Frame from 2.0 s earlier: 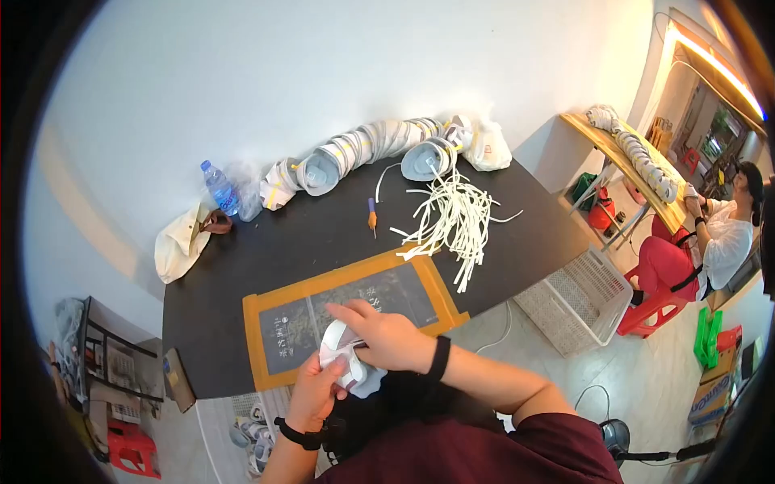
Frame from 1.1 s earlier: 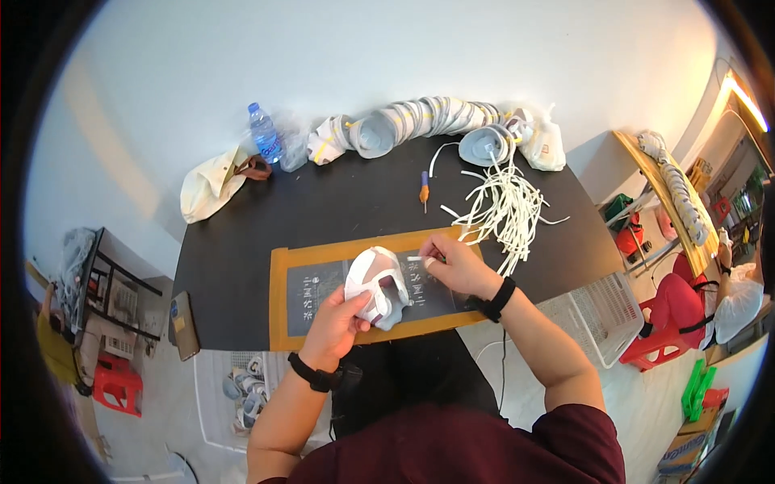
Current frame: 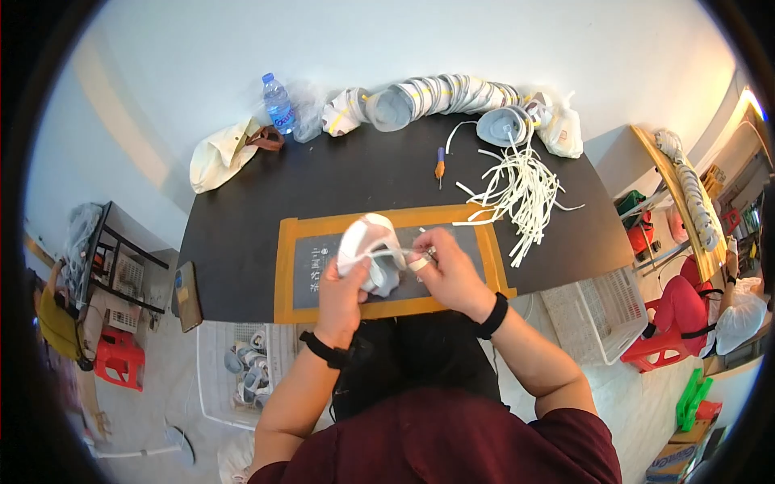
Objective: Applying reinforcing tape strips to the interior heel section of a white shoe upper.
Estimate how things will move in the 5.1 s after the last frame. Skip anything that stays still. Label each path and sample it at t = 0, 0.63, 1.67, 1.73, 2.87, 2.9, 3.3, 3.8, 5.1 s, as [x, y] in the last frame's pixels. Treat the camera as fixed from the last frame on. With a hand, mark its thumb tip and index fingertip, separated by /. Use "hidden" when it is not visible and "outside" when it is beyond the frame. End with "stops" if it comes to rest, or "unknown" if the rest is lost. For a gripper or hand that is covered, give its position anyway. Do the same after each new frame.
white shoe upper: [371, 252] [364, 263] [368, 263] [368, 263] [392, 245] stops
white lace strip: [400, 252] [407, 251] [408, 250] [409, 248] [433, 239] [435, 238] [439, 229] stops
plastic water bottle: [279, 105] [279, 105] [279, 105] [279, 105] [279, 105] [279, 105] [279, 105] [276, 113] [296, 223]
blue bottle cap: [268, 77] [268, 77] [268, 77] [268, 77] [268, 77] [268, 77] [268, 77] [266, 86] [265, 159]
small green-handled hook tool: [431, 255] [452, 248] [459, 250] [460, 249] hidden hidden hidden hidden hidden
left hand: [367, 259]/[365, 251] [349, 257]/[346, 246] [351, 252]/[347, 241] [351, 252]/[347, 240] [367, 230]/[369, 225] [369, 227]/[371, 223] [302, 153]/[289, 145] [286, 113]/[258, 118] [324, 248]/[297, 202]
right hand: [413, 256]/[422, 248] [457, 256]/[459, 259] [463, 247]/[458, 252] [463, 245]/[458, 251] [467, 255]/[463, 261] [467, 256]/[463, 261] [470, 268]/[468, 270] [480, 285]/[478, 288] [455, 271]/[460, 269]

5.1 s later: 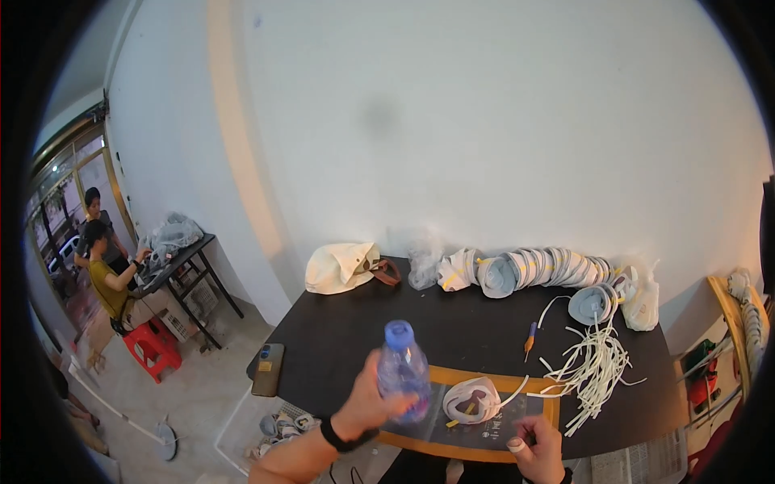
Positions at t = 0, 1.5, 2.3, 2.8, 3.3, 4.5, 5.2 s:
plastic water bottle: [403, 378] [422, 483] [413, 481] outside outside outside outside
blue bottle cap: [398, 333] outside [529, 428] [526, 426] hidden [522, 432] [522, 430]
left hand: [416, 397]/[403, 353] outside/[457, 467] outside/[421, 430] outside/[413, 481] outside outside [405, 482]/[398, 454]
right hand: [513, 436]/[517, 433] outside/[460, 468] [523, 423]/[531, 409] [522, 427]/[530, 417] unknown

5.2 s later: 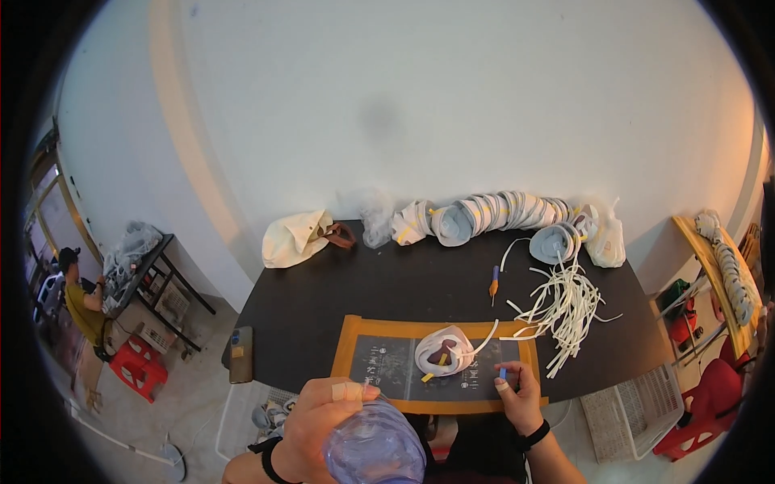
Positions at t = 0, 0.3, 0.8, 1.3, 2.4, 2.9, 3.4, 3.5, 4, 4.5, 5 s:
plastic water bottle: [374, 445] [367, 439] [374, 438] [371, 444] [372, 451] [360, 443] [346, 428] [346, 427] [330, 426] [334, 434] [386, 446]
left hand: [387, 440]/[371, 408] [380, 432]/[361, 403] [386, 437]/[364, 399] [382, 437]/[361, 402] [373, 441]/[354, 420] [363, 451]/[344, 433] [368, 433]/[308, 447] [378, 438]/[310, 454] [325, 413]/[294, 438] [329, 421]/[296, 459] [384, 480]/[374, 432]

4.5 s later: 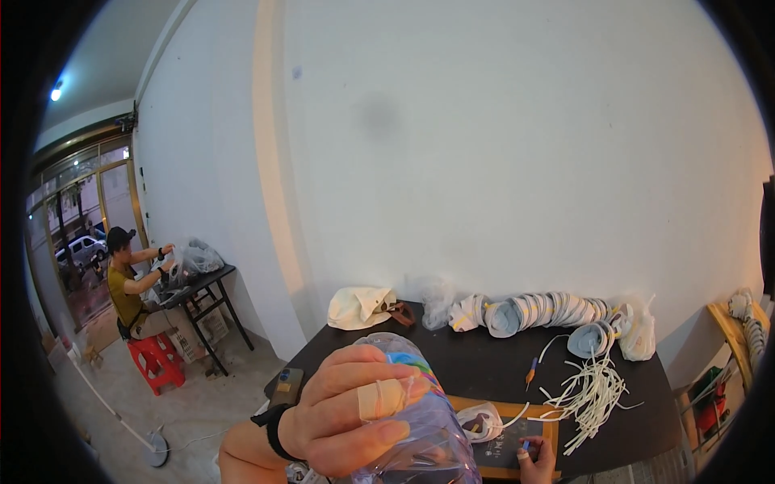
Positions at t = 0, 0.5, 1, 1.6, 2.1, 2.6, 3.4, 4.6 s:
plastic water bottle: [418, 421] [433, 455] [364, 460] [381, 455] [384, 457] [393, 462] [400, 464] [422, 465]
left hand: [409, 420]/[397, 426] outside/[431, 439] [377, 443]/[364, 420] [403, 459]/[387, 418] [400, 469]/[386, 421] [403, 476]/[393, 423] [411, 481]/[400, 425] [422, 471]/[416, 445]

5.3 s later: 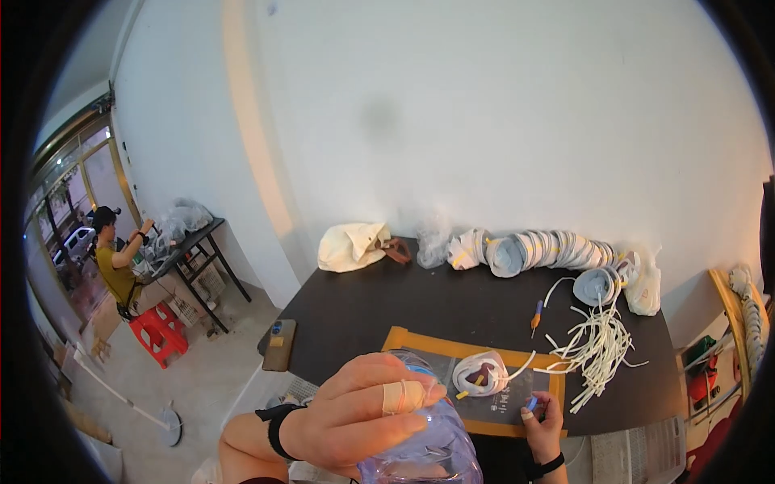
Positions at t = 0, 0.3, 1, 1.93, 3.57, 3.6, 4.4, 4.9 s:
plastic water bottle: [424, 433] [420, 432] [425, 433] [448, 447] [453, 438] [453, 437] [372, 261] [389, 250]
blue bottle cap: [532, 403] [531, 404] [532, 404] [520, 432] [484, 431] [484, 431] [371, 214] [385, 219]
left hand: [423, 435]/[413, 421] [410, 413]/[404, 421] [418, 399]/[400, 422] [438, 481]/[454, 429] [440, 465]/[448, 414] [440, 465]/[448, 414] [382, 266]/[368, 242] [398, 255]/[384, 243]
right hand: [522, 411]/[535, 396] [524, 409]/[534, 397] [524, 406]/[533, 393] [515, 458]/[516, 431] [484, 452]/[493, 421] [484, 453]/[493, 422] [534, 435]/[542, 411] [568, 440]/[571, 420]

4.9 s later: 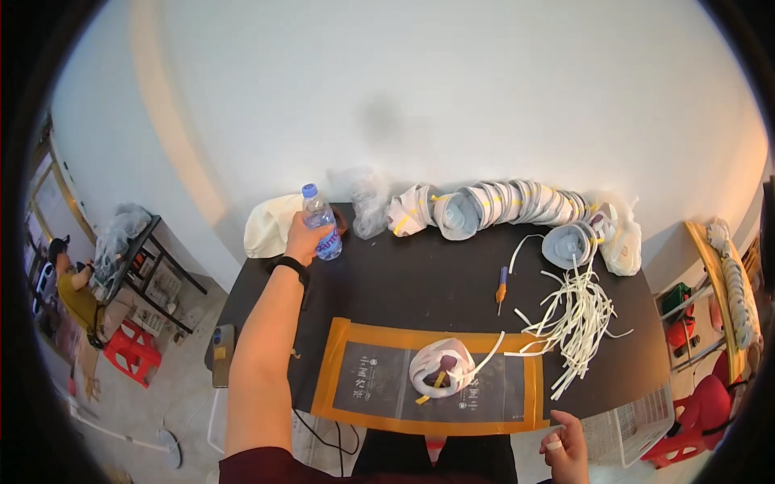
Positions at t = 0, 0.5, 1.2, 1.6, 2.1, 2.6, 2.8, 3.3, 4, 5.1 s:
white shoe upper: [442, 369] [442, 369] [442, 369] [442, 369] [442, 369] [442, 369] [442, 369] [441, 368] [440, 377] [438, 394]
white lace strip: [488, 357] [488, 357] [488, 357] [488, 357] [488, 357] [488, 357] [488, 357] [493, 350] [482, 351] [434, 398]
plastic water bottle: [320, 225] [336, 204] stops
blue bottle cap: [309, 190] [326, 172] stops
left hand: [332, 228]/[315, 215] [347, 208]/[326, 196] [348, 389]/[343, 358] [364, 408]/[356, 382] [364, 406]/[356, 382] [361, 409]/[354, 384] [363, 411]/[358, 386] [409, 371]/[403, 352] [421, 379]/[419, 367] [425, 404]/[429, 392]
right hand: [551, 438]/[553, 413] [546, 424]/[548, 404] [484, 462]/[504, 442] [484, 463]/[495, 448] [487, 478]/[505, 461] [475, 477]/[504, 453] [495, 475]/[511, 456] [467, 392]/[470, 378] [460, 392]/[462, 386] [451, 404]/[450, 397]

